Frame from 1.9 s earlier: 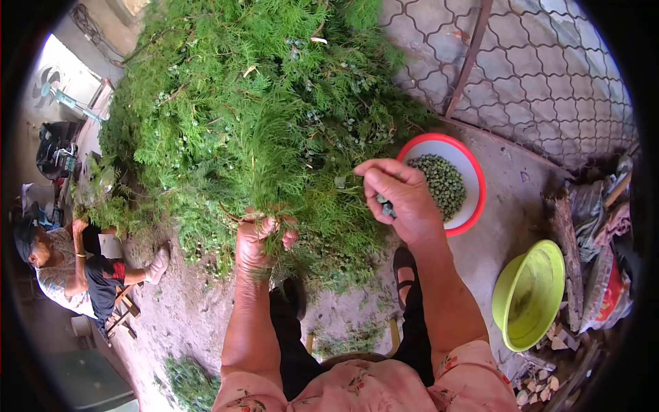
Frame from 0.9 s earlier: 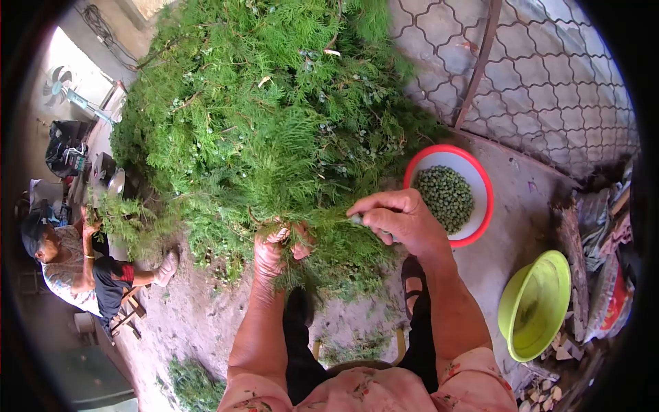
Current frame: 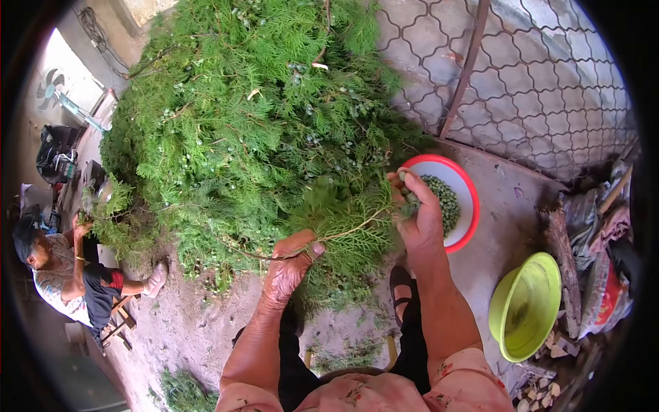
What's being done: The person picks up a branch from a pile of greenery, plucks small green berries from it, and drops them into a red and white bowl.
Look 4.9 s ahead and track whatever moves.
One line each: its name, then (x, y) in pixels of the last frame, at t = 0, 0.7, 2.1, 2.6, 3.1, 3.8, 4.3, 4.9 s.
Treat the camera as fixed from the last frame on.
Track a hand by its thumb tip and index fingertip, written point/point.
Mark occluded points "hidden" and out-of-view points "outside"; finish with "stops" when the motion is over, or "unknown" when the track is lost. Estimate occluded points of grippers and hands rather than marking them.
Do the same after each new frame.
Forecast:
leafy cypress sprig: (329, 227) (318, 219) (259, 255) (201, 338) hidden hidden hidden hidden
handful of green berries: (405, 192) (414, 204) hidden hidden hidden hidden hidden hidden
left hand: (323, 246)/(312, 244) (310, 249)/(321, 232) (229, 226)/(249, 220) (177, 351)/(183, 344) outside (232, 244)/(239, 240) (266, 235)/(276, 230) (288, 235)/(297, 231)
right hand: (412, 173)/(402, 170) (412, 175)/(404, 177) (454, 194)/(447, 193) (408, 232)/(403, 230) (385, 251)/(381, 248) (360, 262)/(356, 263) (338, 192)/(341, 185) (322, 155)/(327, 145)

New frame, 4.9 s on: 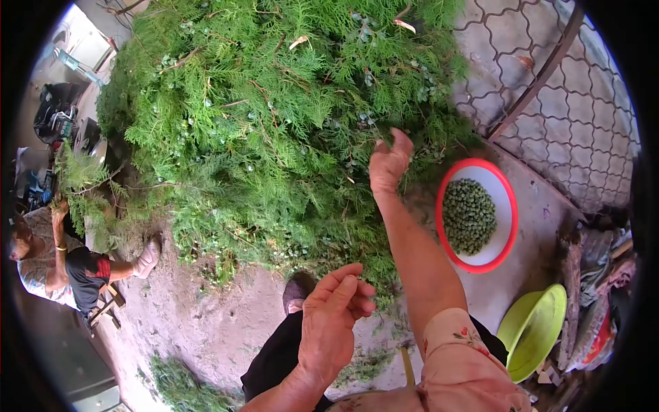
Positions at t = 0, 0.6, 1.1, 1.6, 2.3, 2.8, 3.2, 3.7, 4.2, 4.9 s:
forked cypress branch with berries: (376, 144) (345, 155) (365, 235) (411, 298) (398, 318) (403, 325) (391, 292) (391, 287) (387, 283) (394, 280)
left hand: (352, 279)/(360, 269) (331, 266)/(341, 256) (308, 268)/(313, 254) (275, 277)/(278, 262) (397, 344)/(392, 317) (431, 319)/(429, 299) (425, 296)/(407, 266) (424, 288)/(400, 261) (418, 283)/(398, 252) (422, 280)/(399, 243)
right hand: (377, 141)/(385, 130) (342, 160)/(341, 163) (376, 277)/(374, 273) (419, 310)/(410, 303) (454, 252)/(436, 242) (480, 299)/(470, 278) (454, 297)/(456, 286) (433, 303)/(453, 271) (451, 312)/(462, 269) (433, 302)/(430, 287)

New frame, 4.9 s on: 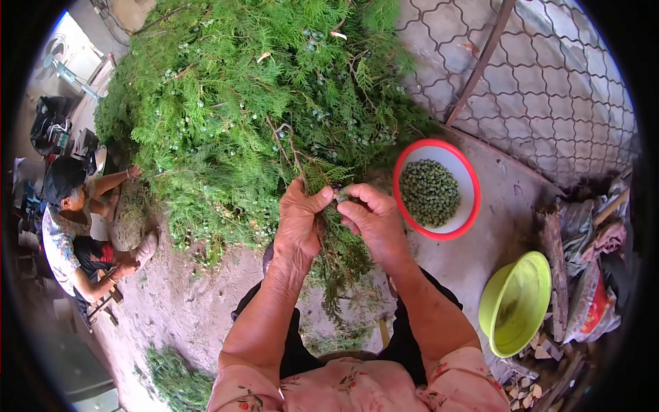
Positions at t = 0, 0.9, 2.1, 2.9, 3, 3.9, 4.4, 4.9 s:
forked cypress branch with berries: (317, 194) (297, 191) (312, 187) (318, 186) (318, 189) (322, 198) (304, 207) (282, 194)
left hand: (331, 186)/(320, 170) (274, 232)/(281, 210) (289, 199)/(288, 186) (278, 191)/(291, 190) (274, 189)/(288, 190) (330, 209)/(334, 200) (314, 198)/(309, 188) (261, 172)/(276, 172)
right hand: (344, 203)/(344, 197) (391, 178)/(386, 174) (346, 181)/(350, 190) (379, 162)/(383, 163) (371, 167)/(375, 167) (341, 185)/(339, 190) (369, 156)/(363, 161) (374, 182)/(367, 176)

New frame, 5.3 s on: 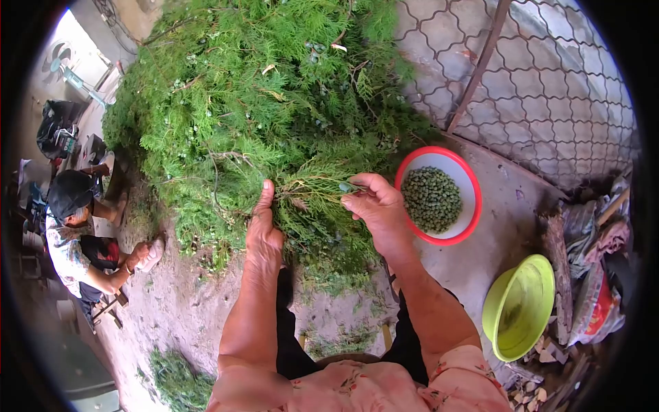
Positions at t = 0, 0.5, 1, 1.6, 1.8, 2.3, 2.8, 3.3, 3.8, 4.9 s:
forked cypress branch with berries: (290, 196) (292, 197) (279, 200) (300, 202) (304, 199) (301, 203) (302, 203) (297, 201) (289, 201) (337, 199)
left hand: (269, 179)/(284, 179) (267, 182)/(278, 183) (249, 185)/(264, 182) (276, 184)/(293, 183) (284, 185)/(299, 184) (270, 186)/(284, 186) (275, 187)/(285, 187) (276, 191)/(281, 186) (269, 187)/(278, 182) (350, 224)/(343, 229)
right hand: (348, 199)/(349, 182) (358, 201)/(360, 189) (421, 178)/(422, 169) (362, 195)/(359, 176) (368, 188)/(366, 166) (393, 183)/(394, 175) (389, 177)/(376, 176) (395, 173)/(391, 173) (464, 179)/(473, 176) (357, 199)/(358, 191)

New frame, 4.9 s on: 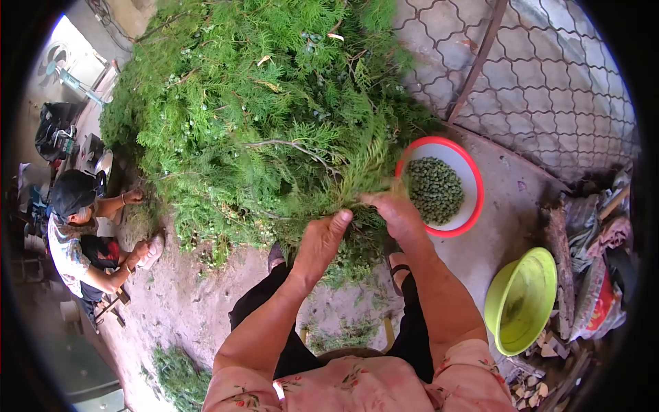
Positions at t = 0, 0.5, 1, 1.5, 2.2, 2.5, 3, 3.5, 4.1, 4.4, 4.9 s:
forked cypress branch with berries: (335, 191) (335, 188) (339, 217) (315, 198) (307, 192) (320, 204) (324, 206) (324, 208) (324, 202) stops
left hand: (348, 217)/(342, 222) (350, 218)/(335, 200) (335, 224)/(336, 202) (300, 185)/(291, 188) (317, 201)/(305, 179) (336, 204)/(327, 191) (321, 221)/(329, 205) (333, 210)/(334, 207) (337, 207)/(337, 201) (336, 202)/(338, 200) (322, 195)/(325, 196)
right hand: (356, 191)/(357, 183) (357, 201)/(366, 188) (360, 199)/(356, 180) (397, 173)/(401, 157) (364, 185)/(363, 177) (365, 177)/(363, 164) (346, 185)/(346, 178) (338, 199)/(339, 194) (351, 185)/(346, 172) (342, 195)/(343, 184) (344, 195)/(340, 191)

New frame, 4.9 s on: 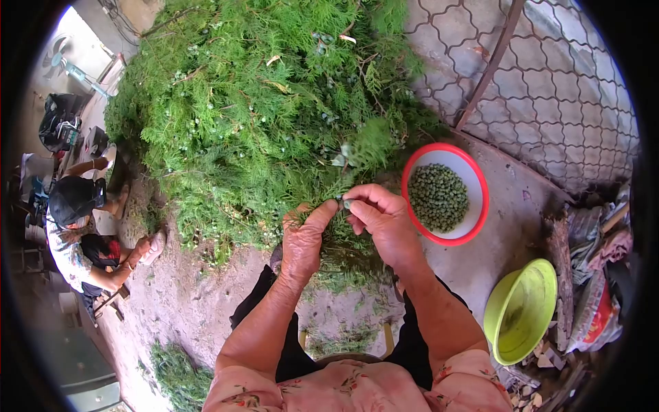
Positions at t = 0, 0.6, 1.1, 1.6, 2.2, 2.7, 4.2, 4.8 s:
forked cypress branch with berries: (333, 211) (334, 212) (337, 204) (347, 201) (346, 208) (345, 212) stops
handful of green berries: (347, 205) (360, 204) (372, 202) hidden hidden (367, 212) (380, 223) hidden
left hand: (330, 205)/(333, 206) (329, 227)/(342, 209) (338, 211)/(337, 206) (354, 210)/(354, 200) (353, 205)/(355, 197) (348, 207)/(349, 204) (347, 204)/(354, 207) (347, 207)/(350, 199)
right hand: (353, 206)/(350, 202) (348, 205)/(347, 195) (377, 188)/(371, 179) (366, 197)/(368, 187) (362, 201)/(359, 189) (369, 193)/(363, 186) (364, 197)/(362, 192) (410, 174)/(403, 176)

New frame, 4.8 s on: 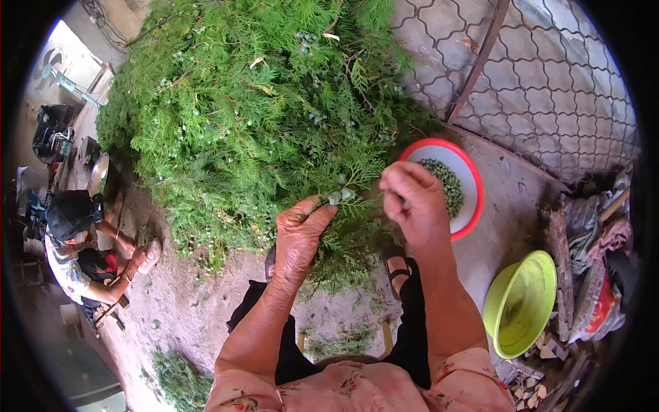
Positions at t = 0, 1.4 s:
right hand: (395, 174)/(388, 176) (362, 190)/(354, 188)

